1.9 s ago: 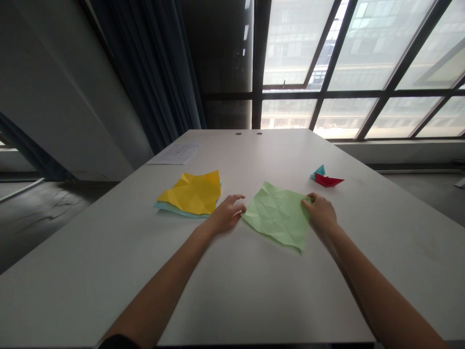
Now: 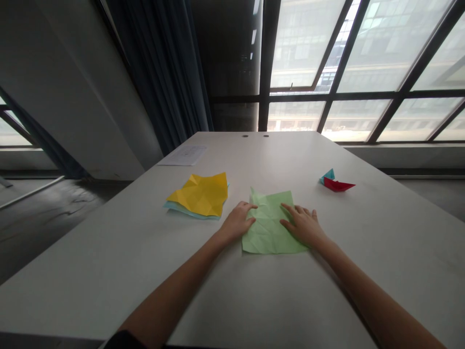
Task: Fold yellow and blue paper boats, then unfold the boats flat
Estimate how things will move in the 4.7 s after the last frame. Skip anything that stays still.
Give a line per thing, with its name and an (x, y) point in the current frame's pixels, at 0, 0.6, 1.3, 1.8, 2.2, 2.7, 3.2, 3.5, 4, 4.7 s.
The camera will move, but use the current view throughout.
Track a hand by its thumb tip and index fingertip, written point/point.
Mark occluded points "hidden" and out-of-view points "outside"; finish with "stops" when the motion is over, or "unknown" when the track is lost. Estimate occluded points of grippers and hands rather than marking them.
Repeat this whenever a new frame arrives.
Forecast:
light green paper sheet: (271, 223) (199, 184) (197, 192) stops
red origami paper: (338, 185) (338, 185) (338, 185) (326, 184) (329, 188) (292, 189) (270, 214) (274, 222) (272, 224) (269, 222)
left hand: (254, 218)/(257, 207) (180, 179)/(189, 164) (204, 197)/(207, 193) (215, 203)/(207, 191) (215, 200)/(208, 189) (253, 199)/(252, 198) (269, 216)/(262, 212) (269, 223)/(266, 211) (269, 217)/(270, 207) (268, 211)/(264, 210)
right hand: (282, 220)/(283, 206) (226, 187)/(220, 175) (222, 195)/(220, 192) (330, 182)/(328, 175) (333, 189)/(334, 186) (294, 191)/(294, 191) (273, 215)/(270, 215) (272, 220)/(279, 223) (279, 214)/(284, 223) (292, 201)/(292, 207)

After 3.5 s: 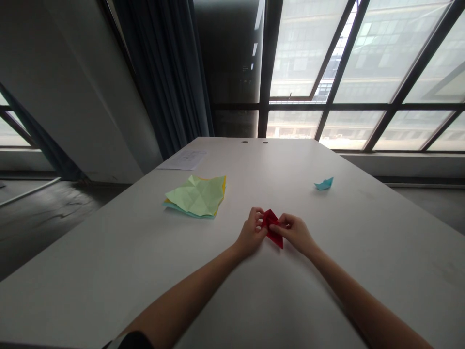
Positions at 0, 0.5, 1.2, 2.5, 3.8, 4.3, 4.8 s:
red origami paper: (273, 228) (271, 229) (268, 227) (260, 211) (271, 217) (276, 228) (272, 228)
left hand: (268, 228)/(265, 216) (268, 222)/(269, 213) (267, 217)/(264, 215) (251, 206)/(253, 209) (257, 209)/(261, 210) (269, 221)/(268, 213) (260, 221)/(265, 213)
right hand: (272, 225)/(278, 229) (278, 220)/(283, 229) (291, 207)/(291, 213) (275, 230)/(270, 233) (279, 222)/(278, 212) (285, 223)/(278, 214) (281, 227)/(277, 220)

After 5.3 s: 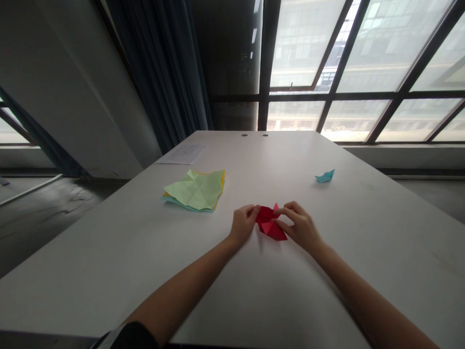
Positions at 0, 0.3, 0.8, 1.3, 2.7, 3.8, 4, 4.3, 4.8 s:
red origami paper: (270, 222) (271, 224) (274, 226) (272, 220) (267, 202) (280, 206) (277, 203) (274, 203) (270, 204)
left hand: (260, 207)/(260, 219) (261, 208)/(264, 214) (265, 212)/(266, 212) (262, 212)/(264, 211) (248, 202)/(246, 199) (264, 210)/(260, 207) (263, 210)/(261, 203) (263, 210)/(263, 206) (256, 205)/(259, 203)
right hand: (277, 218)/(276, 214) (276, 220)/(270, 211) (274, 220)/(268, 214) (279, 215)/(276, 211) (292, 200)/(292, 206) (280, 216)/(282, 220) (279, 216)/(282, 220) (279, 217)/(282, 221) (275, 221)/(276, 218)

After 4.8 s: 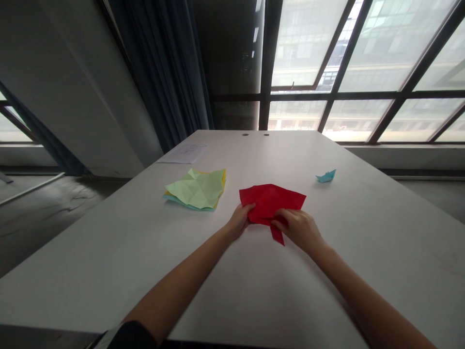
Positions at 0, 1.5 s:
left hand: (257, 204)/(260, 202) (247, 204)/(240, 193)
right hand: (276, 221)/(277, 218) (292, 210)/(288, 192)

